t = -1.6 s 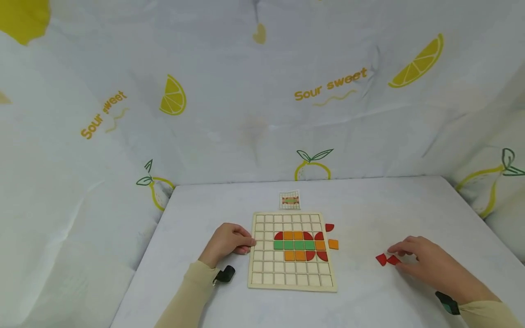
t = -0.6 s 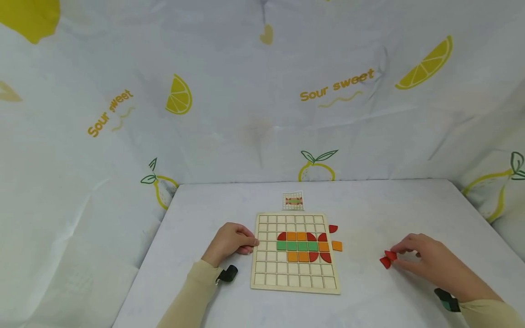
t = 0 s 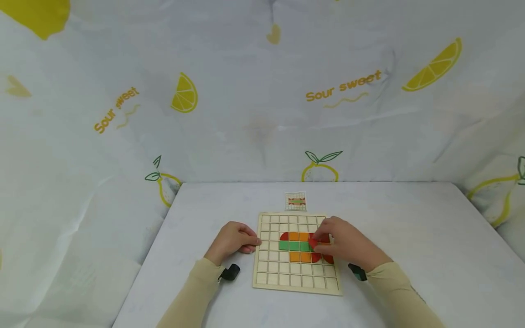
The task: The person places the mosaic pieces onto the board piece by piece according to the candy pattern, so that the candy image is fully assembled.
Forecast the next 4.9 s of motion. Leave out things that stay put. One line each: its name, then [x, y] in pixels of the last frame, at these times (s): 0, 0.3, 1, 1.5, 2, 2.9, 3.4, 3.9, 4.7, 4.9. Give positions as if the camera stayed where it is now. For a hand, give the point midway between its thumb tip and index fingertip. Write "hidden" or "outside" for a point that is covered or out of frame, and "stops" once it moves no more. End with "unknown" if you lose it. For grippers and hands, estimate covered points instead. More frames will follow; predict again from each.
red quarter-circle mosaic piece: [313, 243] [294, 246] [285, 253] stops
right hand: [320, 248] [301, 251] [293, 259] [292, 259] [293, 260] [299, 252] [333, 229] [346, 232] [347, 233] [350, 234]

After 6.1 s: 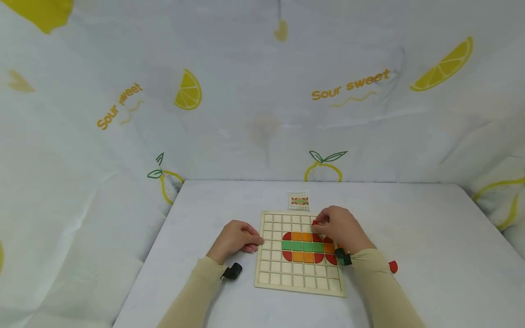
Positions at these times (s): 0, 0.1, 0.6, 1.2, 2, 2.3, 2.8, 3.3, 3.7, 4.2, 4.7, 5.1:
red quarter-circle mosaic piece: [316, 223] [301, 224] [278, 232] [275, 234] stops
orange square mosaic piece: [343, 248] [343, 248] [343, 248] [343, 248] [343, 248] [343, 248] [343, 248] [343, 248] [343, 248] [340, 243] [305, 235] [283, 241]
right hand: [321, 229] [306, 229] [283, 237] [282, 238] [282, 239] [286, 234] [338, 240] [352, 251] [352, 252] [348, 247] [313, 239] [290, 244]

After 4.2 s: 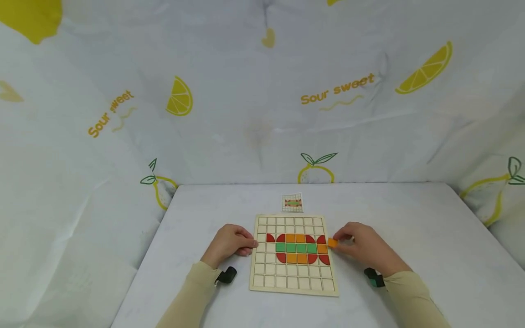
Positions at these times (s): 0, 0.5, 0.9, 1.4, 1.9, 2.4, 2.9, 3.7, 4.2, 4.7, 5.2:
orange square mosaic piece: [332, 243] [298, 237] [277, 243] [271, 247] stops
red quarter-circle mosaic piece: [383, 265] [383, 265] [383, 265] [383, 265] [383, 265] [383, 265] [383, 264] [383, 263] [381, 263] [357, 254] [310, 248]
right hand: [340, 247] [307, 241] [284, 246] [277, 250] [276, 251] [304, 249] [358, 255] [390, 265] [386, 266] [362, 256] [314, 248]

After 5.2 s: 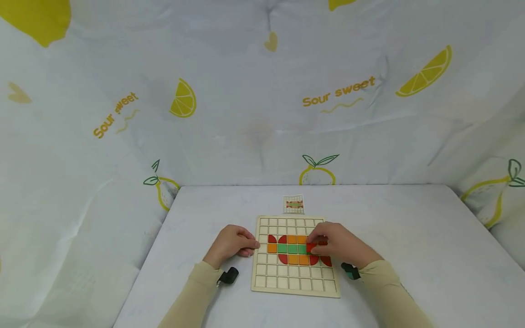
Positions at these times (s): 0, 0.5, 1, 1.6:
red quarter-circle mosaic piece: [312, 249] [279, 253] [272, 255] [271, 258]
right hand: [315, 249] [284, 255] [278, 259] [277, 261]

